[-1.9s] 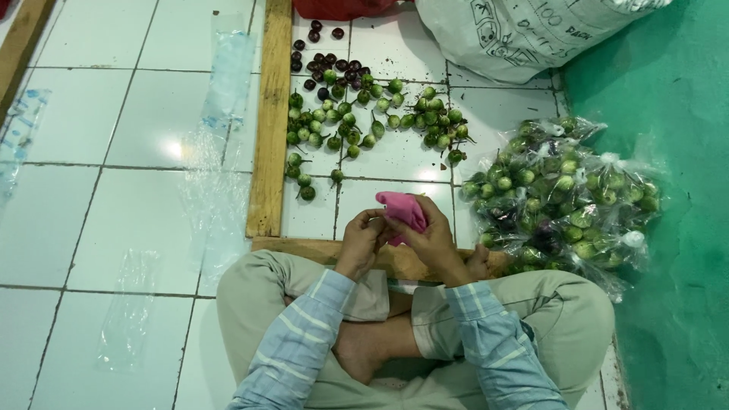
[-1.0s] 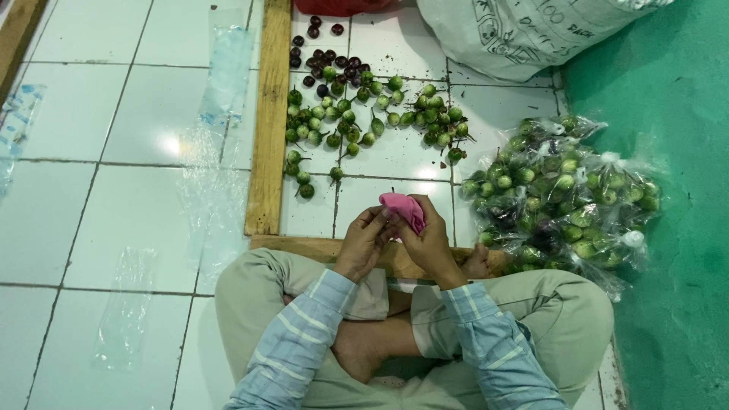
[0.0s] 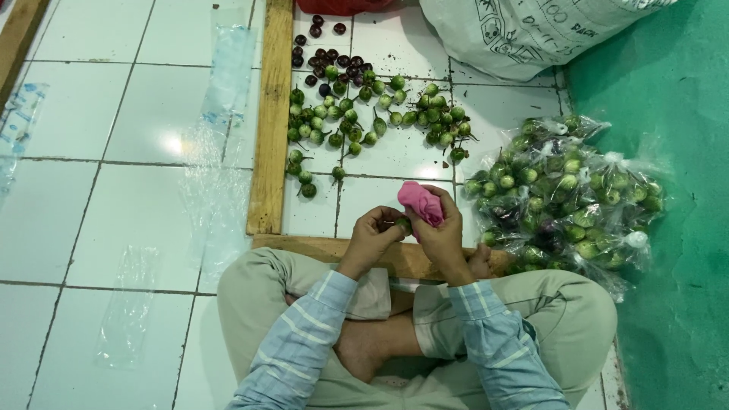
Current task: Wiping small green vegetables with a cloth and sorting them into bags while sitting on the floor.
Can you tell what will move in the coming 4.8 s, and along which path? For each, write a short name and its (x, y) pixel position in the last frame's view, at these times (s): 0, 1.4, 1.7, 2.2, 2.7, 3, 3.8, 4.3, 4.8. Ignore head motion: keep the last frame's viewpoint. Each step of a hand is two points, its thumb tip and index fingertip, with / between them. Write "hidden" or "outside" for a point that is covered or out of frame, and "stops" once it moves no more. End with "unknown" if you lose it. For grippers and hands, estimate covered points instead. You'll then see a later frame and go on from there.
pink cloth: (420, 202) (400, 209) (416, 207) (412, 210) (401, 211) (404, 213) (431, 203) (433, 200) (437, 199)
left hand: (408, 229)/(404, 215) (387, 212)/(390, 203) (396, 216)/(394, 198) (401, 225)/(395, 202) (384, 211)/(387, 212) (388, 211)/(390, 215) (405, 235)/(403, 225) (383, 237)/(381, 231) (317, 194)/(303, 186)
right hand: (404, 208)/(420, 186) (390, 218)/(397, 200) (414, 204)/(408, 199) (408, 208)/(408, 204) (392, 221)/(398, 197) (400, 222)/(400, 208) (422, 198)/(427, 198) (422, 199)/(428, 198) (428, 193)/(433, 192)

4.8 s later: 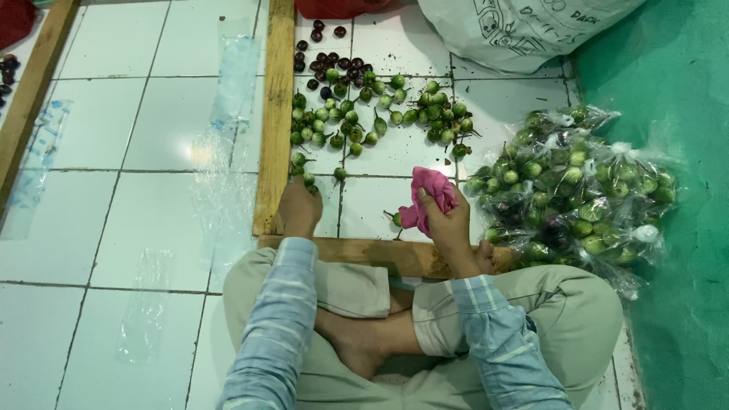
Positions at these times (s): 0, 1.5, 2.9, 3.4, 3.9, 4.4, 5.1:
pink cloth: (429, 196) (418, 200) (416, 200) (412, 201) (432, 190) (414, 207) (413, 205)
small round green eggplant: (311, 189) (404, 213) (395, 213) (400, 210) (406, 208) hidden hidden
left hand: (316, 194)/(303, 187) (396, 214)/(399, 212) (411, 222)/(413, 233) (402, 219)/(406, 234) (401, 217)/(405, 230) (407, 224)/(407, 233) (398, 218)/(399, 221)
right hand: (421, 190)/(426, 188) (429, 179)/(406, 191) (411, 200)/(409, 198) (406, 211)/(407, 200) (437, 182)/(419, 200) (412, 201)/(410, 210) (408, 201)/(409, 211)

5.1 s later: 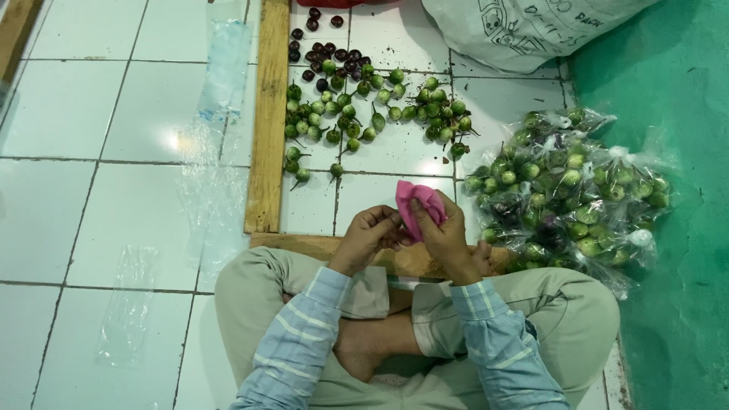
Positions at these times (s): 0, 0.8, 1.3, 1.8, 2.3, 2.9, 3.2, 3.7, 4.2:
pink cloth: (418, 205) (414, 208) (423, 203) (420, 205) (404, 208) (410, 210) (414, 218) (398, 246) (398, 262)
small round green eggplant: hidden hidden (404, 210) (404, 211) (397, 214) (389, 217) (396, 241) (374, 233) (380, 253)
left hand: (401, 217)/(402, 220) (401, 216)/(404, 212) (395, 208)/(398, 204) (397, 208)/(399, 204) (381, 210)/(381, 204) (397, 220)/(394, 210) (405, 246)/(396, 222) (372, 234)/(374, 230) (373, 251)/(380, 245)
right hand: (412, 201)/(413, 211) (407, 204)/(404, 203) (421, 197)/(411, 197) (414, 196)/(412, 207) (392, 210)/(395, 212) (403, 210)/(399, 208) (396, 223)/(400, 223) (401, 246)/(393, 236) (394, 268)/(392, 262)

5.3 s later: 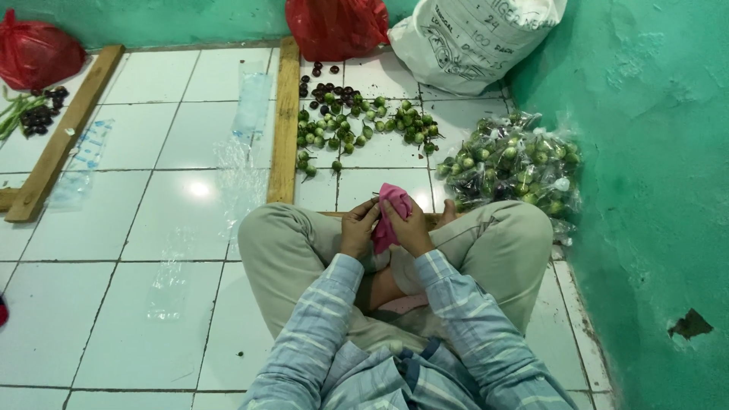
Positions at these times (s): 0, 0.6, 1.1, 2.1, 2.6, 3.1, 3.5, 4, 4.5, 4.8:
pink cloth: (390, 213) (385, 206) (384, 187) (375, 198) (401, 155) (390, 161) (391, 159) (393, 156) (392, 154) (397, 146)
small round green eggplant: (310, 171) (310, 171) (310, 171) (310, 171) (310, 171) (310, 171) (310, 171) (307, 168) (304, 164) (355, 163)
left hand: (381, 204)/(380, 198) (379, 215)/(381, 213) (387, 207)/(385, 204) (379, 211)/(380, 211) (371, 192)/(370, 194) (370, 190)/(367, 195) (369, 184)/(365, 193) (333, 167)/(323, 165) (315, 168)/(312, 165) (355, 163)/(352, 155)
right hand: (380, 200)/(385, 206) (375, 208)/(388, 208) (378, 195)/(386, 174) (369, 209)/(376, 201) (394, 163)/(400, 158) (383, 163)/(388, 162) (384, 162)/(390, 160) (385, 159)/(390, 159) (386, 155)/(390, 156) (398, 138)/(394, 153)

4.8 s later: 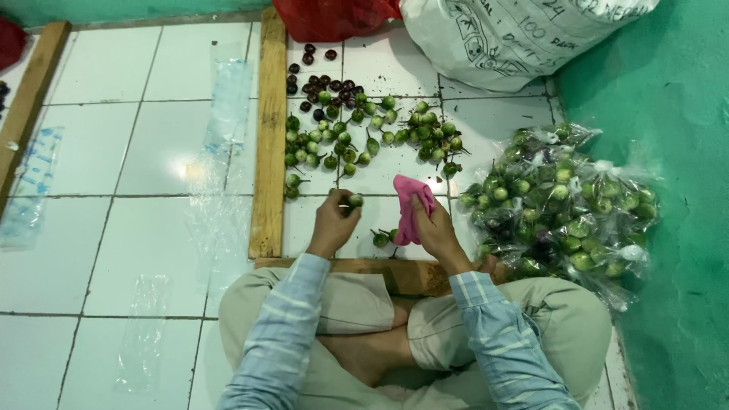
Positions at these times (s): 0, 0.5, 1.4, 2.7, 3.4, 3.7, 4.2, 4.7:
pink cloth: (411, 203) (390, 210) (399, 208) (407, 201) (406, 207) (409, 204) (406, 212) (401, 205)
small round green eggplant: (355, 200) hidden hidden (391, 212) stops
left hand: (356, 210)/(352, 197) (391, 227)/(389, 213) (392, 228)/(392, 211) (382, 209)/(387, 196) (393, 216)/(390, 201) (381, 204)/(386, 204) (387, 210)/(391, 205) (380, 207)/(383, 204)
right hand: (412, 196)/(407, 209) (386, 218)/(382, 214) (390, 211)/(388, 211) (398, 199)/(395, 200) (397, 206)/(397, 210) (401, 199)/(402, 198) (397, 215)/(394, 209) (392, 206)/(390, 202)

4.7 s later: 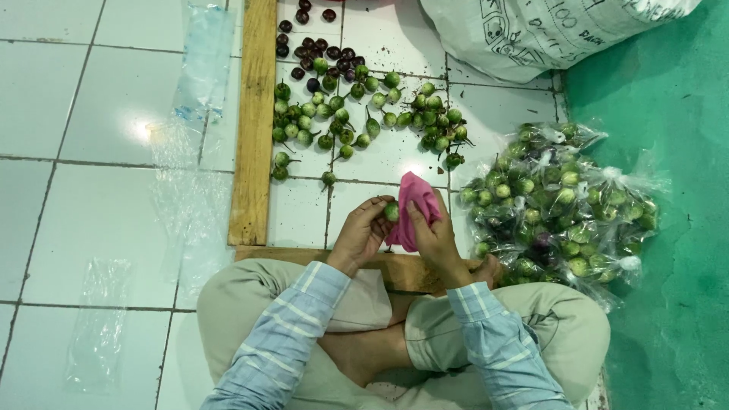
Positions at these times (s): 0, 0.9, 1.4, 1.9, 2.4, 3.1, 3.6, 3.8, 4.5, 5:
pink cloth: (416, 205) (424, 203) (415, 212) (424, 205) (433, 199) (421, 210) (431, 205) (433, 206) (404, 257) (417, 258)
small round green eggplant: (391, 212) (397, 209) (394, 211) (391, 214) (397, 220) (403, 213) (380, 205) (377, 210) (376, 218) (371, 220)
left hand: (386, 203)/(389, 199) (390, 207)/(389, 198) (402, 222)/(401, 200) (402, 222)/(391, 199) (404, 230)/(400, 206) (412, 222)/(407, 205) (385, 210)/(380, 200) (383, 212)/(377, 202) (378, 218)/(370, 210) (268, 215)/(258, 209)
right hand: (406, 206)/(403, 201) (413, 200)/(411, 207) (404, 206)/(400, 206) (419, 203)/(424, 191) (423, 201)/(430, 189) (408, 201)/(406, 200) (423, 194)/(423, 201) (422, 197)/(430, 202) (404, 259)/(419, 243) (306, 262)/(320, 246)

